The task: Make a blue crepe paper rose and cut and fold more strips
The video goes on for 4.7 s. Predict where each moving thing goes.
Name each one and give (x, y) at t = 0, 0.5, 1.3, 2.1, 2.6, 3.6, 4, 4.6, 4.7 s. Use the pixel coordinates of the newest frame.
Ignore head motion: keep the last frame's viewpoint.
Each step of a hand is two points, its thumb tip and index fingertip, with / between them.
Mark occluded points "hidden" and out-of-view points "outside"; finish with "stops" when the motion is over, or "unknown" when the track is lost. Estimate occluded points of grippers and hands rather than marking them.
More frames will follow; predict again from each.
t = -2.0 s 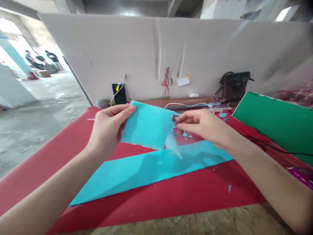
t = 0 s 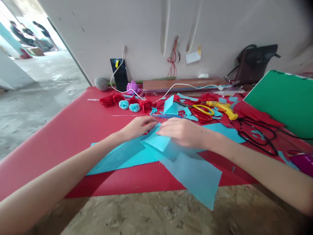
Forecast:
folded blue crepe paper piece: (166, 148) (161, 141) (155, 134) (150, 122) (155, 121) (163, 146) (161, 151) (158, 149) (158, 149)
left hand: (158, 123)/(159, 124) (155, 139)/(158, 130) (147, 132)/(143, 135) (146, 121)/(141, 127) (147, 122)/(146, 125) (149, 125)/(150, 121) (153, 133)/(155, 127) (150, 128)/(151, 122) (151, 130)/(153, 124)
right hand: (168, 136)/(157, 137) (159, 126)/(157, 133) (154, 116)/(147, 119) (162, 122)/(157, 113) (166, 119)/(166, 116) (179, 122)/(169, 124) (171, 123)/(164, 130) (177, 115)/(177, 122) (170, 118)/(170, 120)

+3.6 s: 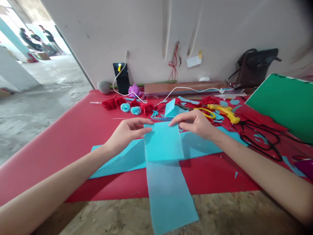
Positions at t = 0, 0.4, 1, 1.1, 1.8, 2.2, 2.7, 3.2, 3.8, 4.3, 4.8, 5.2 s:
folded blue crepe paper piece: (164, 150) (162, 155) (159, 152) (159, 153) (156, 146) (155, 141) (165, 126) (190, 118) (175, 149) (173, 149) (167, 150) (164, 151)
left hand: (151, 129)/(152, 124) (155, 137)/(156, 131) (151, 132)/(152, 126) (152, 133)/(154, 127) (148, 127)/(150, 119) (146, 123)/(146, 114) (143, 117)/(142, 118) (144, 121)/(141, 130) (151, 148)/(157, 149) (153, 149)/(156, 150) (155, 164)/(156, 150) (152, 195)/(164, 163)
right hand: (180, 126)/(170, 128) (172, 127)/(165, 134) (178, 119)/(179, 126) (172, 121)/(171, 124) (163, 123)/(169, 127) (163, 113)/(166, 115) (167, 120)/(166, 121) (191, 108)/(188, 109) (171, 142)/(176, 141) (172, 140)/(173, 140) (168, 158)/(162, 143) (168, 160)/(163, 144)

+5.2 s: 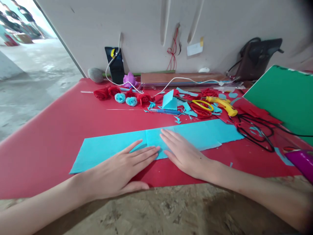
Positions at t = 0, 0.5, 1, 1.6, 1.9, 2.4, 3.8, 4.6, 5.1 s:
folded blue crepe paper piece: (160, 143) (160, 143) (160, 144) (160, 144) (161, 144) (163, 143) (168, 143) (166, 144) (173, 145)
left hand: (148, 185)/(161, 154) (138, 171)/(155, 145) (137, 160)/(152, 142) (155, 168)/(155, 130) (148, 158)/(159, 150) (149, 159)/(162, 158) (148, 148)/(164, 149) (148, 144)/(163, 146) (151, 152)/(165, 150)
right hand: (165, 151)/(160, 136) (165, 151)/(160, 136) (165, 151)/(159, 136) (165, 152)/(160, 136) (165, 151)/(159, 136) (165, 151)/(160, 136) (167, 148)/(161, 136) (167, 147)/(160, 135) (191, 126)/(188, 119)

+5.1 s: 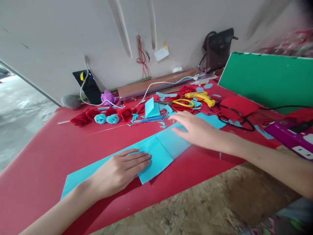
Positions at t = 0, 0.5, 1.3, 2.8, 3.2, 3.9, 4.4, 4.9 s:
folded blue crepe paper piece: (160, 155) (162, 155) (162, 159) (157, 175) (162, 176) stops
left hand: (139, 170)/(153, 163) (146, 184)/(157, 173) (166, 202)/(173, 183) (162, 193)/(168, 188) (165, 198)/(171, 187) (149, 174)/(160, 151) (159, 180)/(166, 154) (159, 180)/(166, 152)
right hand: (173, 130)/(169, 123) (178, 127)/(181, 125) (154, 131)/(156, 127) (173, 179)/(166, 184) (178, 183)/(168, 184) (181, 178)/(169, 183) (180, 181)/(170, 187) (176, 184)/(171, 189)

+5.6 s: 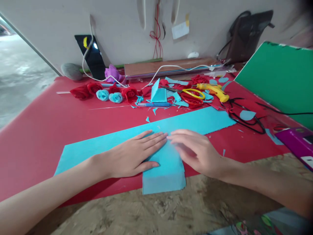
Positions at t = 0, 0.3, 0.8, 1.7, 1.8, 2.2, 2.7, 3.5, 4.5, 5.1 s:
folded blue crepe paper piece: (163, 163) (163, 163) (164, 163) (164, 163) (163, 163) (163, 163) (165, 163) (171, 138) (154, 125) (153, 129)
left hand: (157, 166)/(169, 141) (158, 169)/(168, 143) (158, 169)/(167, 140) (152, 167)/(164, 142) (144, 165)/(156, 141) (141, 139)/(142, 129) (157, 144)/(153, 139) (146, 123)/(143, 129) (143, 121)/(148, 124) (146, 122)/(143, 131)
right hand: (179, 150)/(171, 147) (179, 144)/(170, 139) (177, 146)/(167, 140) (179, 148)/(169, 144) (179, 147)/(169, 144) (179, 143)/(169, 135) (172, 139)/(170, 131) (178, 106)/(177, 113) (166, 118)/(169, 126) (165, 123)/(176, 134)

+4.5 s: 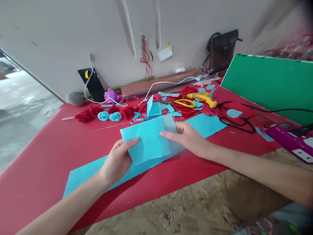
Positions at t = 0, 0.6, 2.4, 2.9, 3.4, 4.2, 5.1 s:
folded blue crepe paper piece: (150, 140) (150, 142) (116, 94) (130, 99) (133, 100) (134, 102) (137, 101)
scissors with red and yellow handles: (176, 102) (176, 102) (173, 114) (170, 124) stops
left hand: (140, 138)/(145, 139) (144, 138)/(142, 146) (114, 96)/(113, 97) (125, 97)/(126, 100) (129, 98)/(127, 104) (129, 99)/(128, 106) (131, 102)/(126, 114)
right hand: (160, 132)/(164, 138) (160, 136)/(172, 144) (168, 124)/(163, 116) (169, 135)/(165, 135) (173, 137)/(170, 136) (169, 137)/(174, 138) (167, 135)/(166, 137)

